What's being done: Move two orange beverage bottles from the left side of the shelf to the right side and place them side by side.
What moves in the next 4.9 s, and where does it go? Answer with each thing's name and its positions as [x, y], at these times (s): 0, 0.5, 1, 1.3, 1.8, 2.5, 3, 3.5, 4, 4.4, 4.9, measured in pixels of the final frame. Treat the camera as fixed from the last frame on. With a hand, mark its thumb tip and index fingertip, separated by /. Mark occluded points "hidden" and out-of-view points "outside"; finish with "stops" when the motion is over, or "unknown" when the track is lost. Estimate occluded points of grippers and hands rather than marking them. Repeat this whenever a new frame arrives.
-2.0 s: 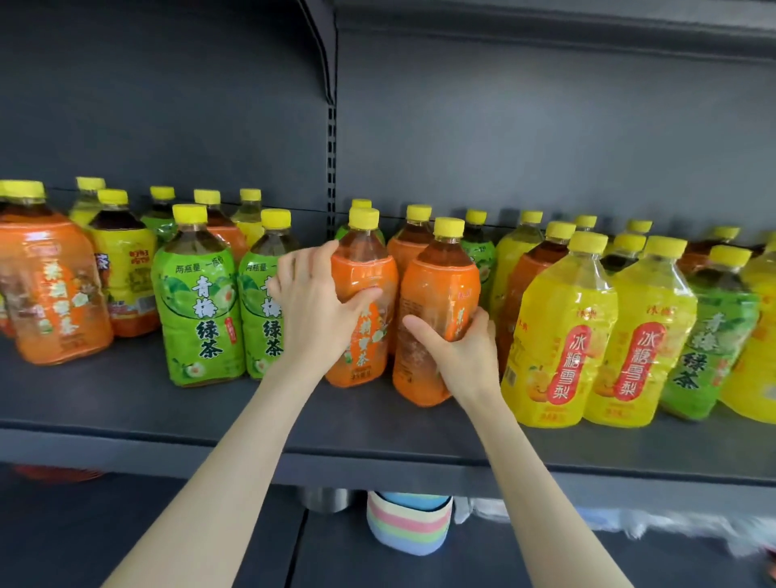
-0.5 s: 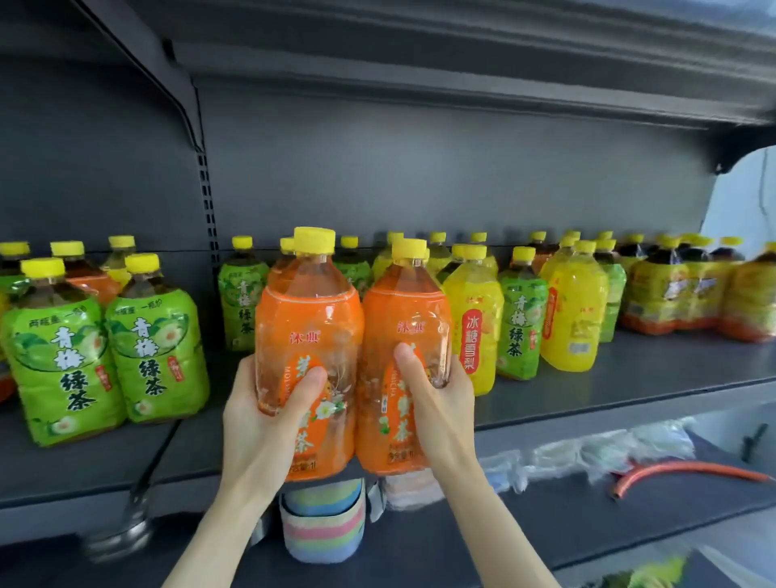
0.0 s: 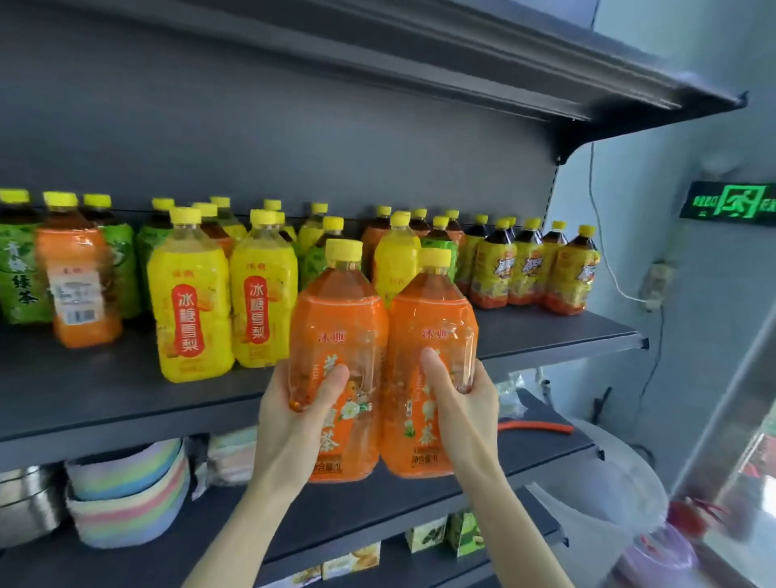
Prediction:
orange jasmine tea bottle: [338, 367] [457, 297] [471, 283] [470, 280] [468, 280] [470, 280] [486, 280] [488, 273] stops
orange jasmine tea bottle: [429, 367] [510, 299] [506, 279] [490, 275] [473, 266] [467, 263] [465, 239] stops
left hand: [342, 374]/[325, 342] [468, 294]/[445, 281] [486, 278]/[450, 267] [492, 279]/[443, 269] [483, 286]/[444, 270] [486, 287]/[447, 273] [497, 292]/[467, 275] [500, 288]/[471, 271] [491, 290]/[473, 270] [490, 290]/[468, 272] [472, 295]/[463, 288]
right hand: [424, 354]/[428, 356] [506, 290]/[510, 298] [504, 278]/[515, 273] [498, 281]/[500, 274] [481, 272]/[492, 271] [474, 274]/[486, 273] [513, 259]/[494, 265] [502, 274]/[493, 263] [496, 271]/[488, 261] [500, 269]/[489, 263] [508, 283]/[506, 279]

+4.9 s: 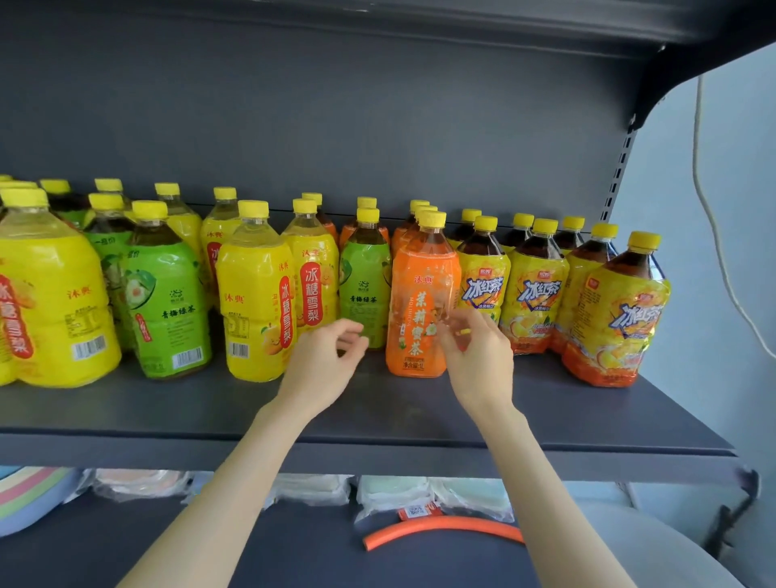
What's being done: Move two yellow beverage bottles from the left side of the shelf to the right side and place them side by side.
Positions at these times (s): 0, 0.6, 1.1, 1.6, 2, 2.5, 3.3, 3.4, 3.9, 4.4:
yellow pear drink bottle: [257, 297] [256, 295] [239, 290] [229, 297] [224, 304] [182, 315] outside outside outside outside
yellow pear drink bottle: [309, 273] [309, 273] [307, 277] [301, 279] [289, 307] [257, 311] outside outside outside outside
yellow pear drink bottle: [51, 296] [51, 296] [51, 296] [51, 296] [51, 296] [51, 296] [51, 296] [51, 296] [83, 232] [82, 230]
left hand: [365, 334]/[362, 319] [277, 306]/[207, 251] [255, 306]/[197, 248] [235, 312]/[198, 252] [215, 314]/[214, 280] [165, 317]/[168, 286] outside outside outside outside
right hand: [439, 322]/[447, 313] [307, 268]/[320, 253] [287, 239]/[327, 212] [274, 250]/[324, 225] [271, 272]/[335, 248] [263, 284]/[288, 279] [20, 282]/[82, 281] [28, 281]/[78, 282] outside/[99, 269] [10, 273]/[133, 264]

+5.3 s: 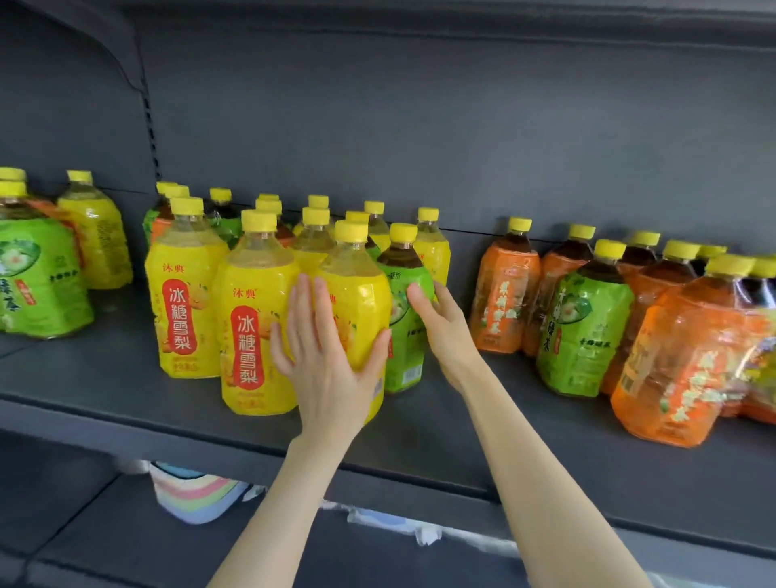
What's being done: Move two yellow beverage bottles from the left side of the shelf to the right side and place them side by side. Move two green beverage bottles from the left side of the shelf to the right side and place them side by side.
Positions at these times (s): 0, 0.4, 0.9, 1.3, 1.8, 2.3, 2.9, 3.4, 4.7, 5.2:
yellow pear drink bottle: [352, 318] [365, 320] [416, 310] [413, 296] [438, 287] stops
green plum tea bottle: [403, 312] [446, 325] [492, 332] [489, 331] [491, 331] [490, 330] [490, 329] [494, 335] [260, 389] [26, 337]
green plum tea bottle: [352, 261] [352, 261] [352, 261] [352, 261] [352, 261] [364, 294] [393, 282] [418, 340] [94, 396] outside
left hand: [388, 322]/[317, 276] [397, 319]/[334, 277] [436, 306]/[393, 263] [424, 304]/[399, 258] [401, 292]/[383, 254] [372, 228]/[363, 206] [410, 207]/[399, 168] [446, 258]/[401, 233] [54, 394]/[80, 349] outside
right hand: [402, 285]/[412, 273] [461, 303]/[457, 288] [519, 304]/[513, 291] [518, 302]/[515, 288] [498, 311]/[515, 289] [499, 314]/[512, 288] [484, 320]/[509, 288] [495, 325]/[511, 296] [218, 370]/[283, 329] outside/[70, 283]

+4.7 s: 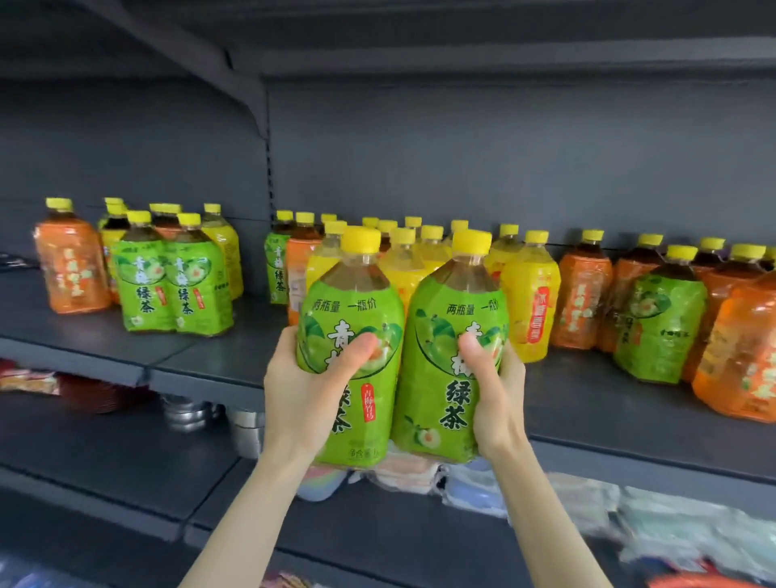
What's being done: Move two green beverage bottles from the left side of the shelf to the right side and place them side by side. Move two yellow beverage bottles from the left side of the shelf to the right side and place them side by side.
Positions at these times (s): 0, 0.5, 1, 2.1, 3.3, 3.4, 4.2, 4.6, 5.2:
yellow pear drink bottle: [401, 267] [401, 267] [401, 267] [401, 267] [386, 310] [389, 310] [454, 311] [556, 328] [555, 317]
green plum tea bottle: [451, 352] [268, 325] [264, 295] [254, 280] stops
green plum tea bottle: [350, 353] [144, 316] [172, 282] [184, 274] [193, 281] stops
yellow pear drink bottle: [325, 261] [325, 261] [325, 261] [325, 261] [332, 294] [333, 294] [380, 305] [485, 321] [489, 314]
left hand: [371, 338]/[343, 321] [183, 303]/[171, 297] [195, 279]/[180, 271] [189, 275]/[165, 256] [346, 302]/[313, 279] [347, 299]/[317, 278] [385, 313]/[375, 288] [496, 326]/[466, 300] [507, 325]/[465, 304]
right hand: [457, 327]/[456, 311] [237, 305]/[286, 284] [234, 277]/[268, 273] [237, 278]/[272, 258] [381, 309]/[431, 296] [377, 309]/[430, 298] [445, 303]/[479, 291] [542, 322]/[570, 317] [547, 316]/[573, 310]

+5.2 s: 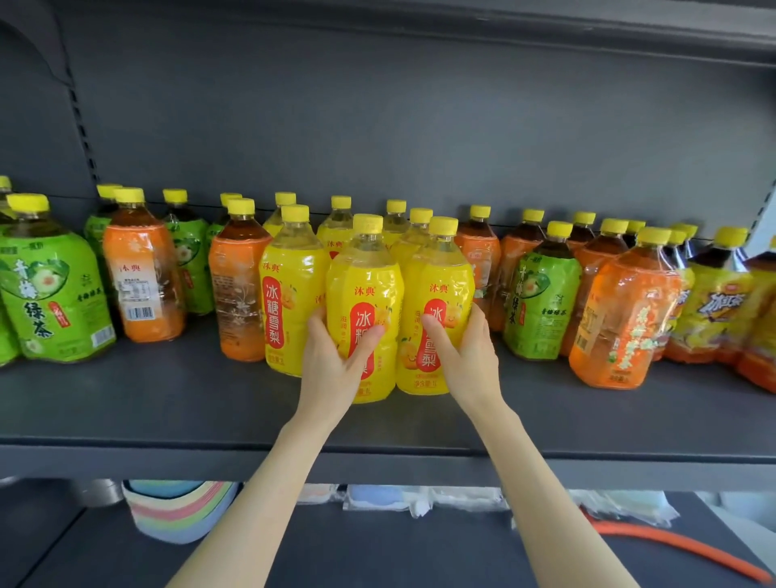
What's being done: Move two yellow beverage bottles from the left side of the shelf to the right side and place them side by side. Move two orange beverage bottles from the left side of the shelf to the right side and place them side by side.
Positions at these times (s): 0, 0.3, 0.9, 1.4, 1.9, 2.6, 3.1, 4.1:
orange jasmine tea bottle: [241, 284] [241, 284] [241, 284] [229, 284] [182, 294] [205, 284] [208, 284] [152, 318]
orange jasmine tea bottle: [142, 269] [142, 269] [142, 269] [142, 269] [142, 269] [145, 262] [168, 273] [119, 309]
left hand: [379, 326]/[338, 301] [373, 338]/[328, 311] [204, 315]/[208, 322] [225, 298]/[231, 268] [165, 308]/[194, 283] [144, 256]/[98, 222] [144, 277]/[110, 254] [71, 304]/[102, 297]
right hand: [423, 312]/[456, 298] [431, 346]/[459, 315] [279, 316]/[286, 313] [226, 271]/[245, 242] [175, 286]/[232, 259] [169, 276]/[249, 266] [184, 266]/[251, 265] [108, 302]/[185, 299]

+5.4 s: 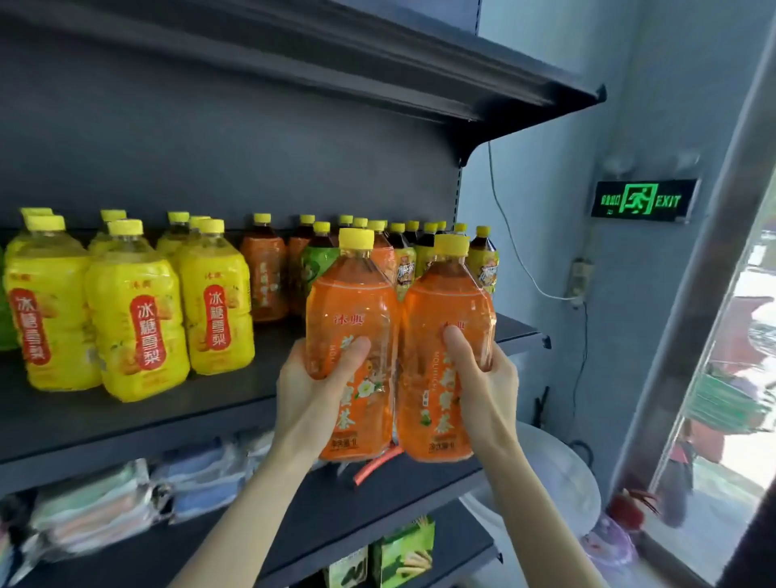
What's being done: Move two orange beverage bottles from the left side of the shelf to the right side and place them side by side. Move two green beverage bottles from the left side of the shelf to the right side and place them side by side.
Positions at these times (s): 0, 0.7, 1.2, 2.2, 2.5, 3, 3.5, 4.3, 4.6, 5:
orange jasmine tea bottle: [445, 354] [413, 294] [407, 287] [380, 291] [378, 290] [378, 291] [382, 289] [394, 288] [384, 291] [362, 293]
orange jasmine tea bottle: [352, 349] [381, 287] [384, 287] [311, 275] [299, 271] [294, 266] [297, 257] [320, 233] stops
green plum tea bottle: [318, 261] [318, 261] [318, 261] [318, 261] [318, 261] [318, 261] [318, 261] [328, 286] [308, 295] [307, 299]
left hand: [364, 345]/[343, 328] [376, 294]/[348, 291] [375, 294]/[340, 289] [308, 300]/[258, 275] [293, 298]/[251, 270] [294, 293]/[252, 255] [302, 278]/[269, 251] [341, 267]/[311, 236] [307, 270]/[281, 241] [327, 294]/[288, 246]
right hand: [446, 336]/[440, 345] [412, 281]/[405, 289] [411, 278]/[404, 278] [381, 281]/[380, 282] [382, 281]/[381, 285] [384, 282]/[380, 286] [386, 282]/[385, 286] [401, 281]/[397, 282] [390, 284]/[386, 283] [364, 286]/[375, 283]

